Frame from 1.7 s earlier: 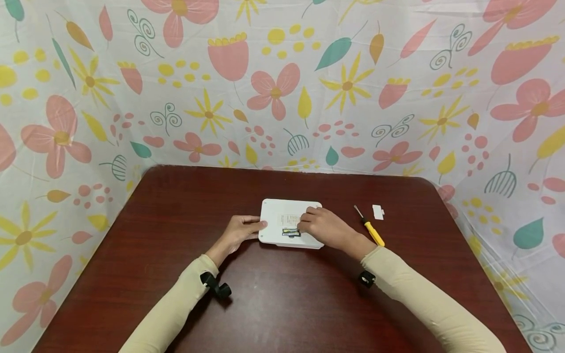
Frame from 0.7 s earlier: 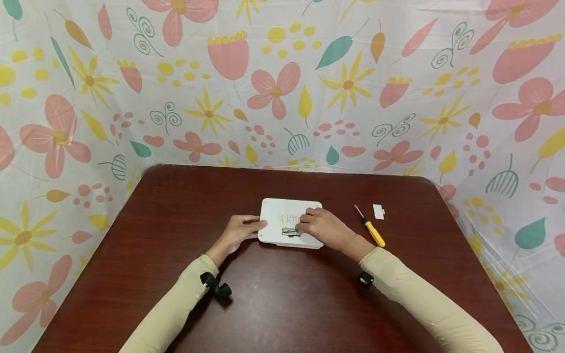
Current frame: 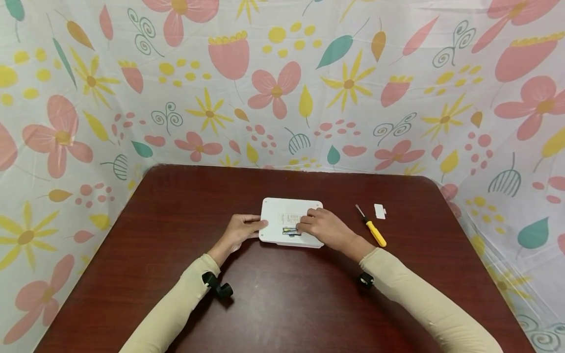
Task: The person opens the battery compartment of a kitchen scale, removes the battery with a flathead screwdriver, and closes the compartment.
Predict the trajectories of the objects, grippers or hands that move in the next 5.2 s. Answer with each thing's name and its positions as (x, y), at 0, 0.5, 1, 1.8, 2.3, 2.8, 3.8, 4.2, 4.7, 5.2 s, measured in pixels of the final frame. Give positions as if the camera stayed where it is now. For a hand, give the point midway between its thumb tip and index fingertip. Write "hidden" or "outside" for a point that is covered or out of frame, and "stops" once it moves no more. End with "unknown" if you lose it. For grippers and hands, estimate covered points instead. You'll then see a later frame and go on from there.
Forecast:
AAA battery: (291, 232) (291, 232) (291, 231) (291, 231) (291, 231) (293, 231) (338, 204) (347, 207) (346, 213) (345, 214)
right hand: (311, 226) (311, 227) (310, 226) (310, 227) (308, 229) (308, 230) (354, 208) (362, 210) (361, 216) (361, 219)

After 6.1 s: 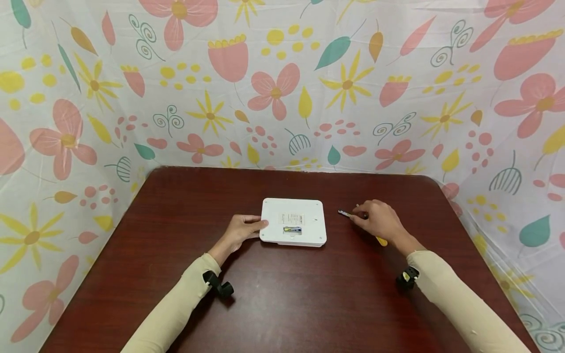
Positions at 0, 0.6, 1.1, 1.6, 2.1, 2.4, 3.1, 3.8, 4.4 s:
AAA battery: (292, 229) (292, 229) (292, 229) (290, 229) (289, 229) (289, 229) (292, 226) (320, 210) (344, 214)
right hand: (362, 216) (334, 210) (305, 227) (304, 232) (307, 230) (307, 230) (307, 228) (332, 215) (357, 219)

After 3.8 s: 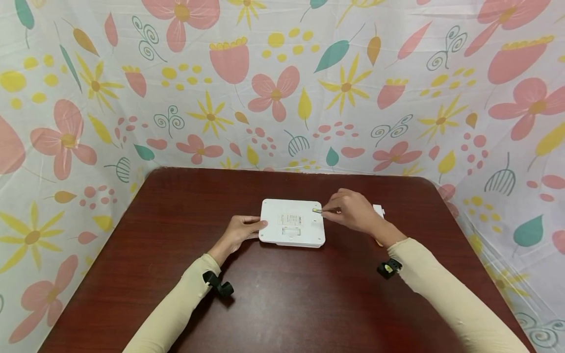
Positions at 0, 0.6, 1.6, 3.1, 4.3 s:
AAA battery: (320, 211) (343, 214) (344, 223) stops
right hand: (331, 215) (355, 220) (354, 226) (394, 206) (396, 208)

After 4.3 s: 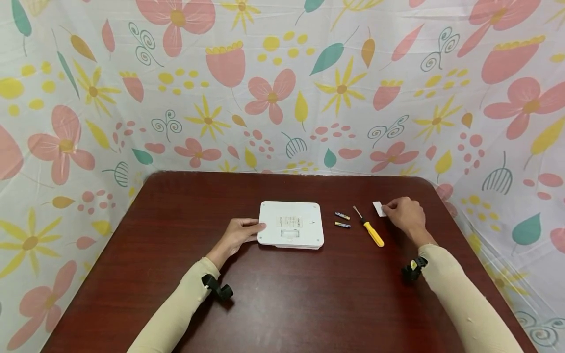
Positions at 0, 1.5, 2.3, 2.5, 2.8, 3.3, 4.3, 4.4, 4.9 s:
white battery cover: (380, 209) (347, 200) (305, 213) (291, 221) (287, 232) stops
right hand: (394, 208) (360, 197) (312, 218) (306, 224) (302, 230) (299, 238) (300, 238) (300, 238) (317, 217)

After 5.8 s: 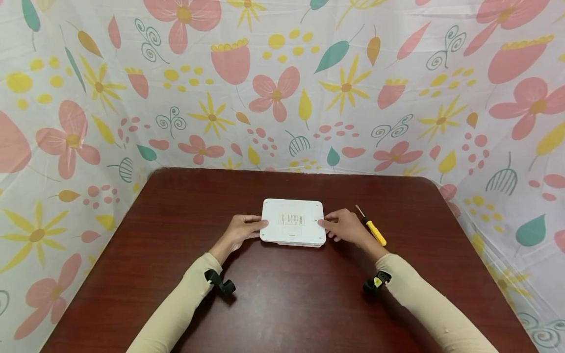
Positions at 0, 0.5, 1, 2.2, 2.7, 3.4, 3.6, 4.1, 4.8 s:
white kitchen scale: (293, 222) (293, 222) (293, 222) (293, 208) (294, 209) (297, 215) (297, 220) (294, 225) (294, 230)
right hand: (330, 222) (329, 223) (330, 223) (332, 212) (336, 216) (339, 224) (341, 224) (337, 227) (331, 230)

